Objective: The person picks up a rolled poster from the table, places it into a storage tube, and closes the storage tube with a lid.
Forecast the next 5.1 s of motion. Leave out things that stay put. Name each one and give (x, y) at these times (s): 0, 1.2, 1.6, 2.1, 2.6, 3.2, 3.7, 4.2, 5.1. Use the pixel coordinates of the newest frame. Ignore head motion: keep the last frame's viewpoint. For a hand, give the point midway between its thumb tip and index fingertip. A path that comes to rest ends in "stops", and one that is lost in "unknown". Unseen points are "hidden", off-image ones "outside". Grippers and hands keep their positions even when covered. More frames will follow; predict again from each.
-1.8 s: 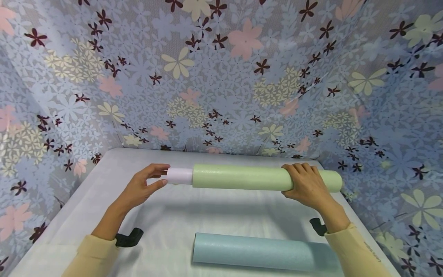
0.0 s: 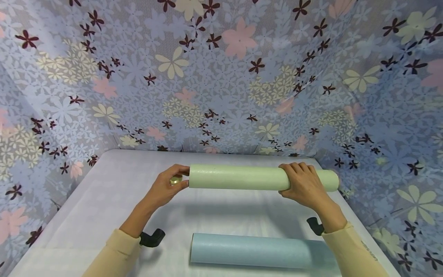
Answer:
round gold lid: (176, 180) (176, 180) (176, 180) (177, 176) (177, 176) (175, 175) (175, 169) (173, 168) (179, 171)
left hand: (197, 175) (186, 168) (184, 170) (184, 172) (183, 176) (182, 174) (182, 168) (183, 166) (188, 169)

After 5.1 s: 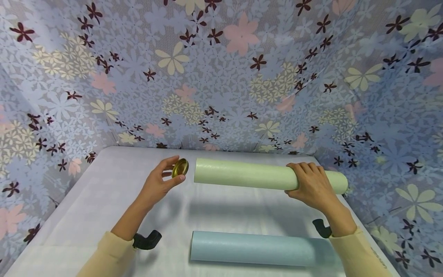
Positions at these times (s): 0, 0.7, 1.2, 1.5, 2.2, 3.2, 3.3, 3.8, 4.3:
round gold lid: (180, 168) (186, 171) (188, 172) (189, 173) (188, 173) (188, 177) (189, 178) stops
left hand: (188, 166) (191, 170) (194, 171) (195, 172) (194, 172) (194, 174) (194, 175) (198, 176) (199, 174)

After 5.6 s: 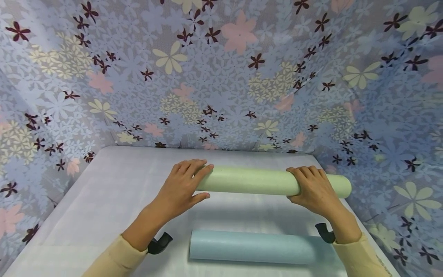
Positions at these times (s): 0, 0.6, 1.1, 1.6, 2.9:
light green storage tube: (272, 182) (270, 193) (269, 202) (267, 208) (265, 213)
left hand: (217, 181) (221, 191) (222, 200) (222, 206) (220, 210)
right hand: (293, 183) (291, 194) (289, 202) (288, 210) (286, 216)

